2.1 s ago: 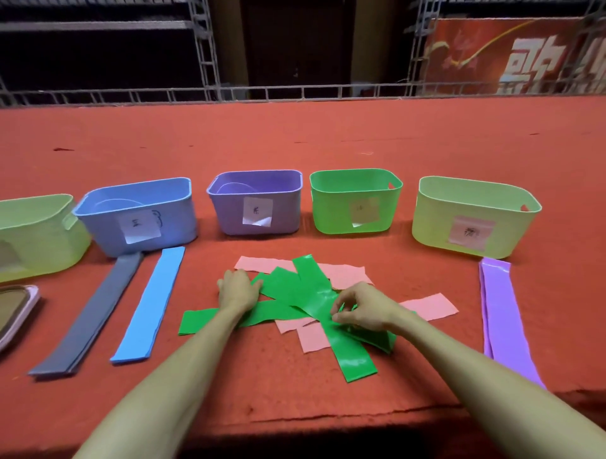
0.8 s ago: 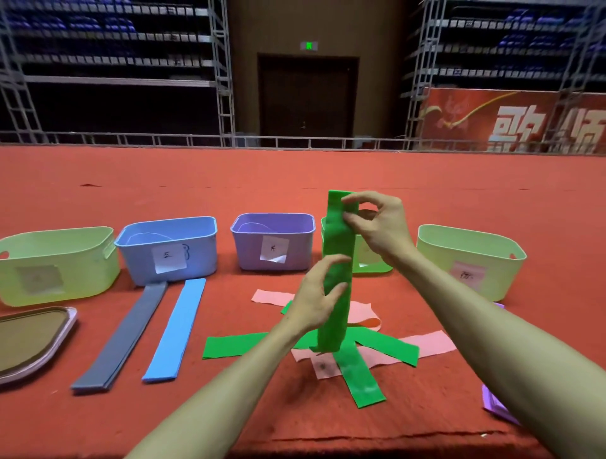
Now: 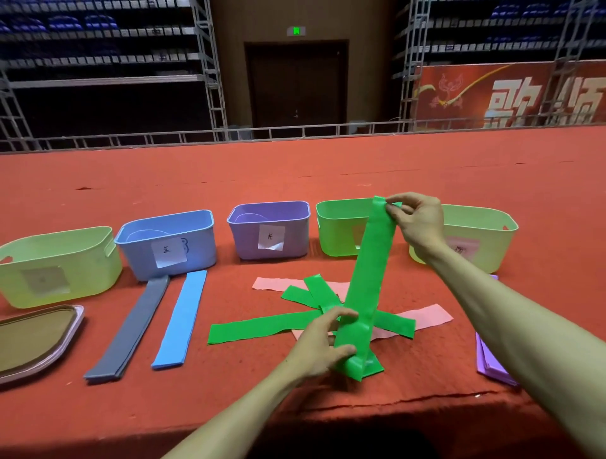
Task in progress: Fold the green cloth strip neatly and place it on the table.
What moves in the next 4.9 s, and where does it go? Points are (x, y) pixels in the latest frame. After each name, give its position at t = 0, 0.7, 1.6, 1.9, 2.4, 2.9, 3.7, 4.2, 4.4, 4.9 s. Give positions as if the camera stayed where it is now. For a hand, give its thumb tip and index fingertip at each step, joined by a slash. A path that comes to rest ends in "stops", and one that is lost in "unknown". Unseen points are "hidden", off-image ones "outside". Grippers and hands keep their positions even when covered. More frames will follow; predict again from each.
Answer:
green cloth strip: (367, 287) (364, 301) (350, 326) (347, 328) (348, 327) (349, 323) (338, 287) (338, 269) stops
green cloth strip: (329, 301) (329, 301) (329, 301) (329, 301) (334, 305) (334, 299) (346, 322) hidden hidden hidden
left hand: (353, 348)/(360, 316) (352, 355)/(359, 323) (321, 319)/(320, 312) (313, 288)/(310, 286) (313, 285)/(315, 279) (314, 278)/(322, 269) (324, 220)/(325, 212) (322, 208)/(323, 200) (319, 204)/(322, 201) (329, 206)/(326, 198)
right hand: (387, 207)/(384, 200) (383, 236)/(387, 224) (368, 259)/(368, 253) (365, 272)/(365, 260) (362, 279)/(360, 269) (359, 276)/(358, 267) (341, 223)/(338, 212) (340, 209)/(336, 196) (341, 210)/(338, 198) (346, 211)/(344, 195)

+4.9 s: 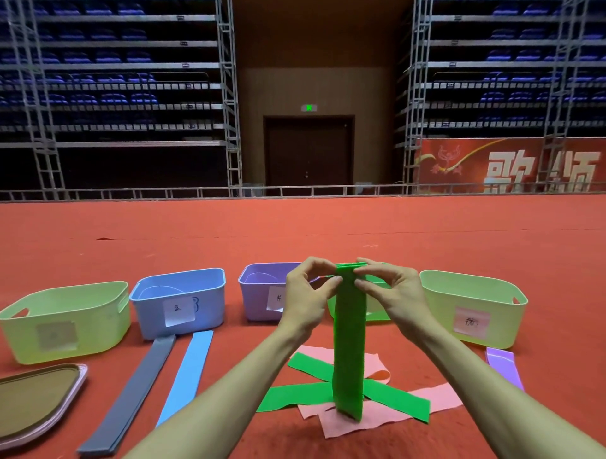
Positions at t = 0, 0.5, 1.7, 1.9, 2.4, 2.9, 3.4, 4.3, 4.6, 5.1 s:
green cloth strip: (349, 341) (363, 329) (384, 404) (387, 408) (386, 414) (383, 408) (367, 380) (363, 367) (360, 367) (375, 327)
green cloth strip: (367, 390) (367, 390) (367, 390) (367, 390) (355, 377) (355, 372) (350, 337) hidden hidden hidden
left hand: (339, 279)/(336, 272) (355, 329)/(342, 284) (353, 437)/(354, 411) (321, 379)/(321, 377) (298, 367)/(300, 363) (297, 354)/(302, 350) (324, 301)/(324, 298) (346, 293)/(343, 285) (346, 291)/(341, 275) (361, 380)/(366, 334)
right hand: (354, 284)/(353, 270) (364, 273)/(362, 262) (396, 334)/(394, 326) (396, 339)/(394, 331) (391, 347)/(388, 338) (384, 343)/(383, 332) (364, 307)/(359, 295) (358, 296)/(356, 286) (358, 298)/(355, 286) (381, 262)/(382, 249)

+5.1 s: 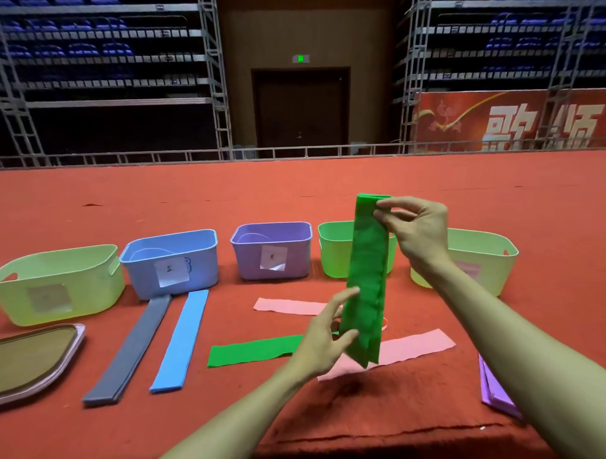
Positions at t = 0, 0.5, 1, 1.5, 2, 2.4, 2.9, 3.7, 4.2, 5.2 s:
green cloth strip: (367, 279) (368, 328) (374, 336) (369, 336) (362, 334) (354, 327) (343, 318) (344, 318) (336, 298) (293, 332)
left hand: (353, 329)/(358, 286) (341, 393)/(349, 358) (253, 355)/(247, 349) (231, 363)/(223, 354) (217, 362)/(224, 352) (259, 308)/(264, 303) (312, 254)/(306, 249) (329, 249)/(320, 238) (339, 283)/(328, 251) (271, 371)/(266, 349)
right hand: (374, 214)/(376, 200) (384, 255)/(385, 245) (374, 273)/(374, 263) (363, 279)/(363, 268) (352, 277)/(349, 268) (345, 265)/(339, 255) (339, 257)/(330, 247) (339, 254)/(338, 243) (339, 233)/(337, 221) (316, 284)/(317, 279)

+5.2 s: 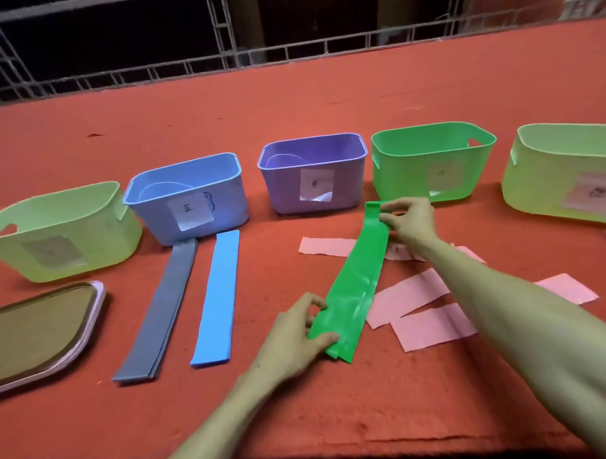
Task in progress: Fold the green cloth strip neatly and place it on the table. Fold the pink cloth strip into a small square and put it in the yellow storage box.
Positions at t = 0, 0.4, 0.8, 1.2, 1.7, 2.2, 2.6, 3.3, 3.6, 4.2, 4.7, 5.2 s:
green cloth strip: (356, 282) (353, 287) (353, 288) (354, 287) (357, 285) (362, 281) (358, 262) (293, 270) (281, 287) (280, 293) (274, 281) (274, 281)
left hand: (338, 336)/(328, 310) (322, 336)/(324, 320) (309, 330)/(317, 325) (315, 332)/(317, 322) (323, 343)/(320, 334) (331, 314)/(321, 294) (339, 328)/(321, 282) (289, 344)/(290, 300) (286, 341)/(280, 304) (287, 343)/(278, 306) (320, 311)/(321, 307) (411, 332)/(393, 337)
right hand: (377, 218)/(379, 211) (377, 229)/(378, 222) (377, 229)/(378, 222) (377, 229)/(379, 221) (381, 226)/(382, 218) (383, 224)/(384, 216) (378, 189)/(379, 177) (297, 194)/(295, 185) (278, 230)/(275, 223) (276, 237)/(275, 233) (367, 287)/(367, 289) (465, 375)/(473, 384)

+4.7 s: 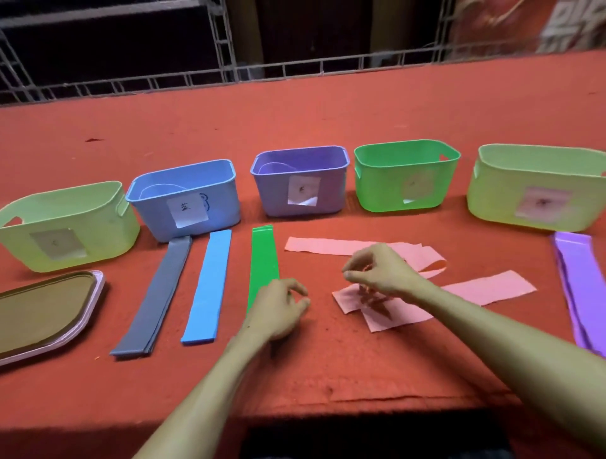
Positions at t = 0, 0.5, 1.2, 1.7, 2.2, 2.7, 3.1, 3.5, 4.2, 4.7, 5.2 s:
pink cloth strip: (454, 295) (454, 295) (440, 283) (445, 220) (451, 266) (431, 303) (430, 311) (432, 308) (421, 270) (425, 258) (424, 258)
pink cloth strip: (350, 247) (350, 247) (350, 247) (350, 247) (350, 247) (350, 247) (350, 247) (368, 242) (444, 222) (466, 247) (466, 247)
left hand: (303, 297)/(304, 294) (382, 316)/(367, 321) (406, 249)/(389, 231) (454, 268)/(472, 223) (428, 334)/(439, 307) (384, 299)/(383, 285) (305, 247)/(296, 242) (297, 246)/(296, 241) (380, 179)/(390, 171) (384, 176)/(409, 169) (410, 173)/(409, 169)
right hand: (345, 277)/(345, 278) (425, 351)/(431, 357) (417, 236)/(402, 233) (462, 143)/(463, 121) (488, 176)/(496, 155) (452, 231)/(450, 218) (442, 244)/(439, 234) (443, 236)/(438, 225) (424, 191)/(413, 178) (427, 178)/(417, 169) (422, 189)/(421, 171)

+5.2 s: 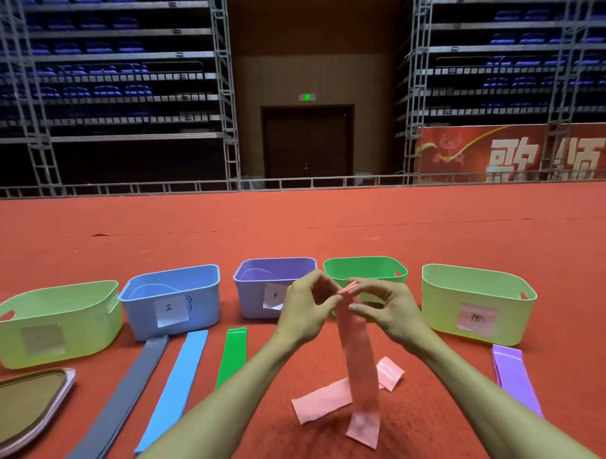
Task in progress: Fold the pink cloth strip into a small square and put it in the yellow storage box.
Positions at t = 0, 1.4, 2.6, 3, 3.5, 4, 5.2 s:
pink cloth strip: (362, 367) (383, 395) (397, 423) (384, 413) (371, 393) (366, 393) (359, 359)
pink cloth strip: (360, 360) (393, 419) (405, 438) (390, 425) hidden hidden hidden
pink cloth strip: (341, 394) (341, 394) (350, 388) (346, 360) (387, 382) (386, 382) hidden
left hand: (340, 296)/(337, 293) (348, 434)/(367, 408) (310, 408)/(309, 404) (320, 341)/(318, 337) (329, 312)/(331, 308) (337, 316)/(332, 305) (326, 402)/(332, 370)
right hand: (351, 308)/(348, 295) (417, 337)/(421, 318) (420, 359)/(420, 342) (373, 338)/(366, 329) (355, 320)/(348, 312) (349, 320)/(344, 312) (392, 300)/(395, 291)

